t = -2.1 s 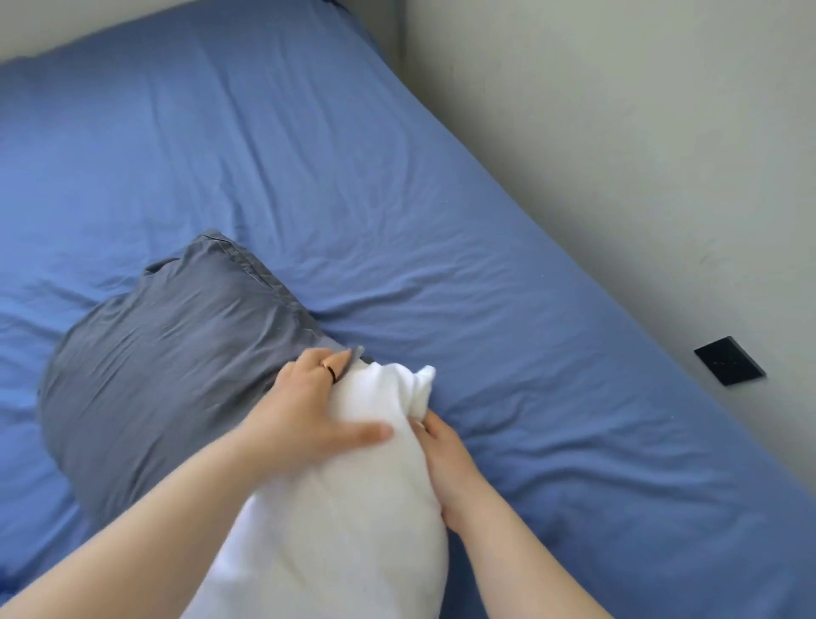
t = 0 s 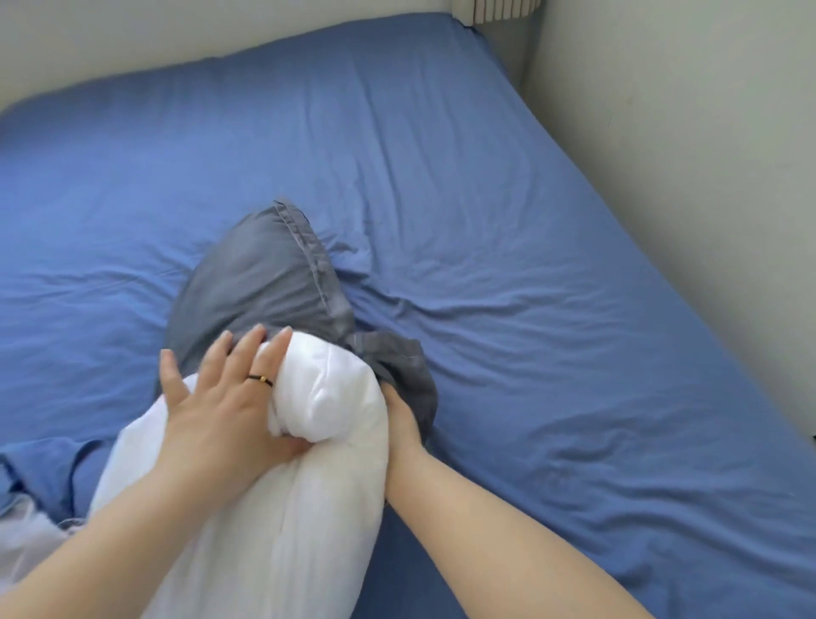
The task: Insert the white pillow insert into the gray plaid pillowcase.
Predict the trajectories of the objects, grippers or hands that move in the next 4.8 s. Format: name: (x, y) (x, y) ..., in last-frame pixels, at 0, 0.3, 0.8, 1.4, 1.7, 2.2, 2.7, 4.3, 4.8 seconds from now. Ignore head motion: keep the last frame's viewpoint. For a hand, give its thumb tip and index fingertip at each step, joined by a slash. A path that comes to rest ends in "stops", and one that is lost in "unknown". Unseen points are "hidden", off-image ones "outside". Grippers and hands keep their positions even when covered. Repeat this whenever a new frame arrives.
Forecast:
white pillow insert: (291, 498) (289, 498) (275, 467) (388, 529) (377, 512) (418, 530) (435, 549) (405, 461) (345, 500)
gray and white plaid pillowcase: (261, 287) (279, 303) (280, 254) (288, 333) (300, 324) (312, 343) (328, 345) (267, 353) (231, 324)
left hand: (335, 434)/(284, 326) (259, 387)/(269, 378) (236, 341)/(248, 330) (410, 464)/(404, 398) (394, 392)/(400, 367) (444, 496)/(467, 461) (447, 462)/(445, 463) (277, 431)/(279, 460) (220, 406)/(172, 452)
right hand: (413, 384)/(397, 380) (402, 454)/(393, 442) (437, 462)/(442, 477) (439, 453)/(432, 443) (447, 469)/(461, 489) (491, 464)/(498, 484) (478, 472)/(480, 492) (275, 477)/(292, 442) unknown

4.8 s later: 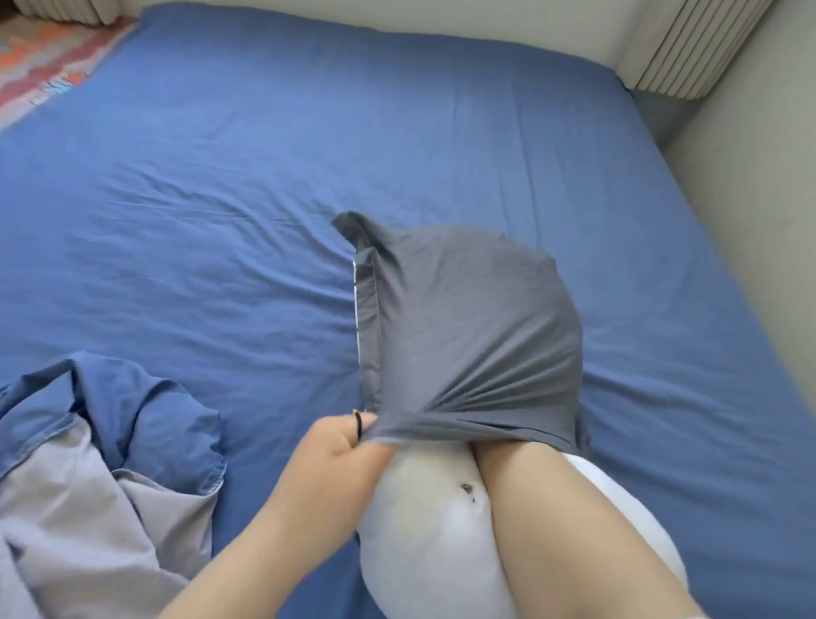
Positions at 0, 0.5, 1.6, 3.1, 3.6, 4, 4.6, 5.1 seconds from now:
white pillow insert: (519, 597) outside (492, 556) (496, 558) (501, 608) outside outside outside
gray and white plaid pillowcase: (465, 338) (461, 362) (447, 348) (452, 363) (433, 426) (395, 457) (395, 464) (416, 455)
left hand: (411, 430)/(367, 480) (382, 435)/(394, 453) (350, 616)/(326, 520) outside outside outside (332, 617)/(313, 607) (357, 563)/(388, 533)

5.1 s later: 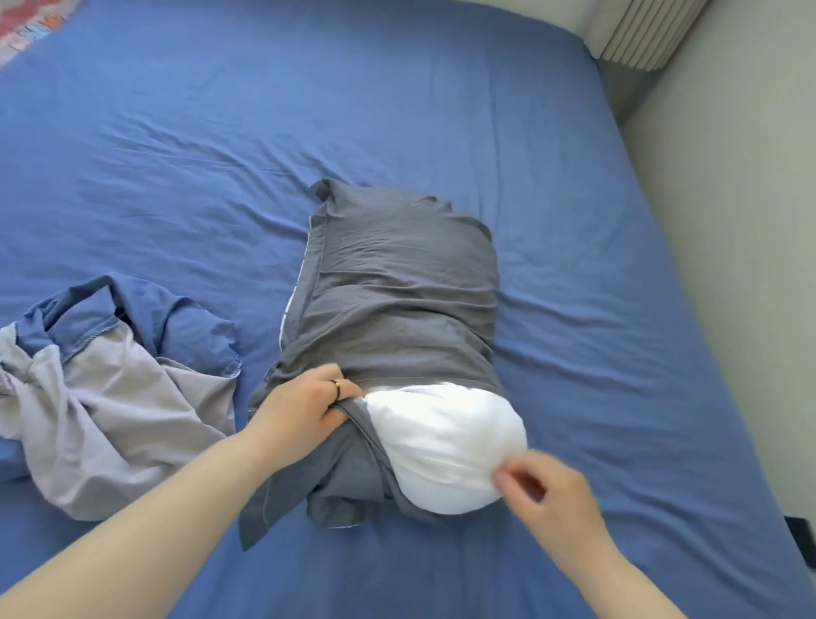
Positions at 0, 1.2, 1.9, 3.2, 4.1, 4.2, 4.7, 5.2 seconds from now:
white pillow insert: (444, 444) (486, 400) (467, 451) hidden (420, 456) (413, 453) (412, 439) (411, 426)
gray and white plaid pillowcase: (389, 325) (408, 327) (404, 338) (414, 359) (424, 376) (426, 376) (421, 374) (421, 364)
left hand: (349, 390)/(370, 376) (374, 377)/(362, 395) (450, 434)/(467, 419) (465, 456)/(475, 462) (447, 499)/(451, 483) (427, 497)/(403, 497) (436, 457)/(405, 476) (416, 466)/(417, 436)
right hand: (493, 470)/(493, 482) (408, 450)/(432, 466) (415, 522)/(434, 512) (505, 441)/(492, 433) (499, 397)/(517, 417) (508, 407)/(529, 418) (404, 481)/(425, 466) (450, 409)/(464, 429)

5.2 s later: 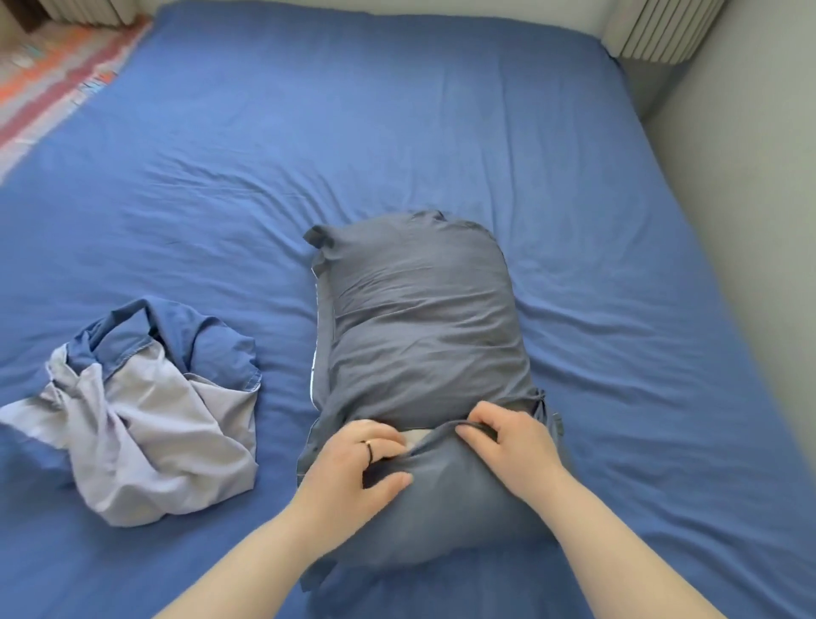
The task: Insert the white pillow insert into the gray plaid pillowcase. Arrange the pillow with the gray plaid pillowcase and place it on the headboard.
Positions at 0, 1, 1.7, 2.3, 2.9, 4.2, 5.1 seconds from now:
white pillow insert: (416, 439) (460, 61) (445, 482) (431, 470) (431, 470) (431, 470) hidden
gray and white plaid pillowcase: (421, 376) (457, 318) (441, 420) (437, 379) (430, 334) (448, 342) (445, 394)
left hand: (413, 479)/(417, 449) (273, 294)/(306, 299) (394, 533)/(337, 424) (411, 472)/(418, 398) (418, 428)/(422, 354) (432, 436)/(429, 341) (367, 483)/(349, 515)
right hand: (452, 422)/(465, 442) (669, 232)/(664, 258) (502, 520)/(536, 487) (443, 436)/(438, 401) (432, 310)/(439, 267) (437, 431)/(444, 416) (439, 498)/(433, 497)

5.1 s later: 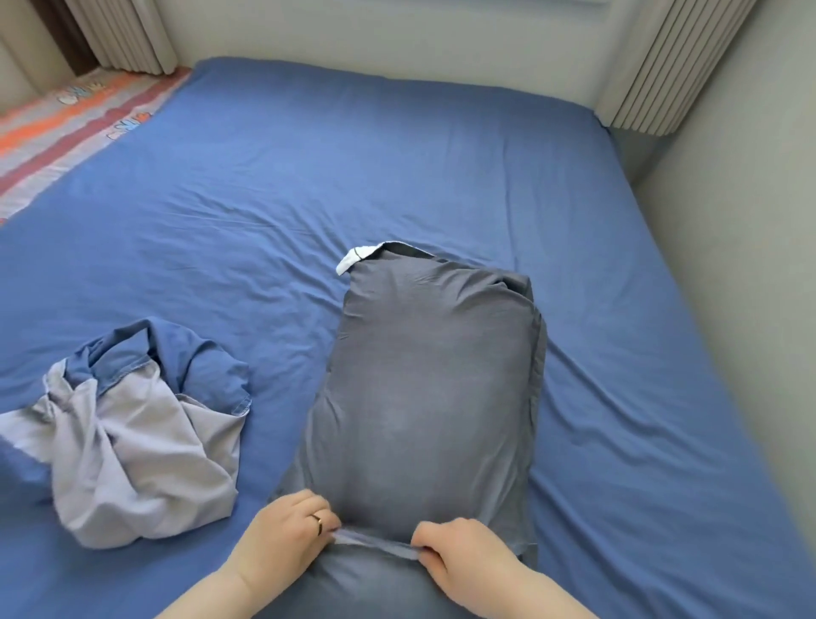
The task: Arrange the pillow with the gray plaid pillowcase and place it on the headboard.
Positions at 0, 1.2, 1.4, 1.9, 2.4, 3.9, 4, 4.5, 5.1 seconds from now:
gray and white plaid pillowcase: (427, 428) (351, 314) (411, 371) (474, 463) (471, 408) (163, 272) (146, 272) (18, 321) outside
left hand: (344, 514)/(323, 547) (360, 334)/(356, 328) (454, 459)/(443, 415) (412, 385)/(379, 360) (398, 427)/(396, 416) (9, 276)/(31, 272) outside/(9, 274) outside outside
right hand: (414, 534)/(410, 534) (412, 393)/(389, 361) (496, 412)/(467, 415) (538, 460)/(596, 462) (520, 466)/(547, 443) (242, 290)/(270, 265) (229, 290)/(255, 266) (108, 305)/(144, 278) outside

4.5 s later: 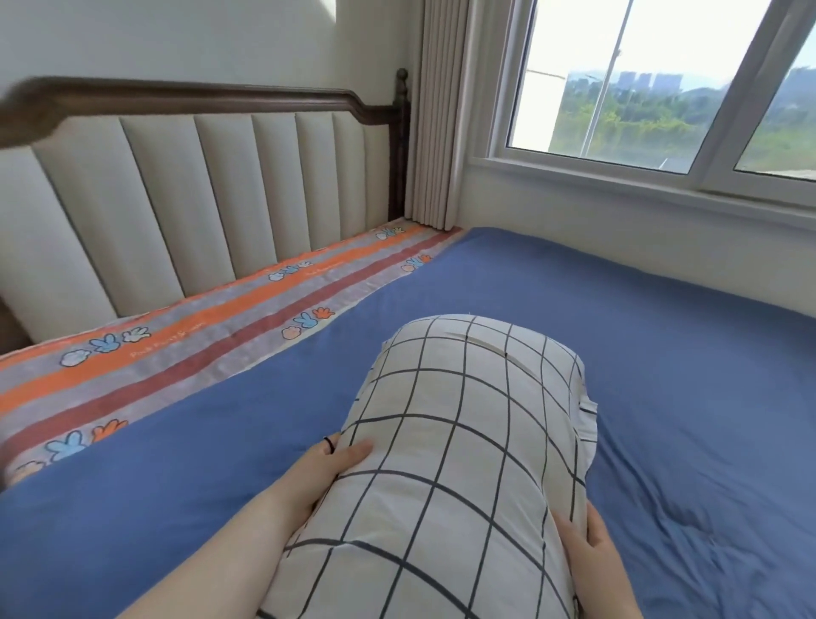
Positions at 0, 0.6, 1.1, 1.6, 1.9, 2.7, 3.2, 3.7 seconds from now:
gray and white plaid pillowcase: (453, 472) (246, 351) (208, 302) (210, 304) (206, 306) (200, 291) (189, 313) (181, 298)
left hand: (372, 438)/(372, 427) (210, 312)/(212, 307) (166, 281)/(156, 273) (151, 315)/(118, 319) (139, 320)/(133, 341) (72, 348)/(68, 361) (85, 311)/(85, 326) (76, 317)/(79, 328)
right hand: (544, 502)/(555, 475) (292, 361)/(310, 352) (235, 321)/(255, 321) (221, 351)/(228, 360) (207, 352)/(206, 368) (165, 394)/(194, 395) (149, 374)/(163, 376) (214, 348)/(208, 346)

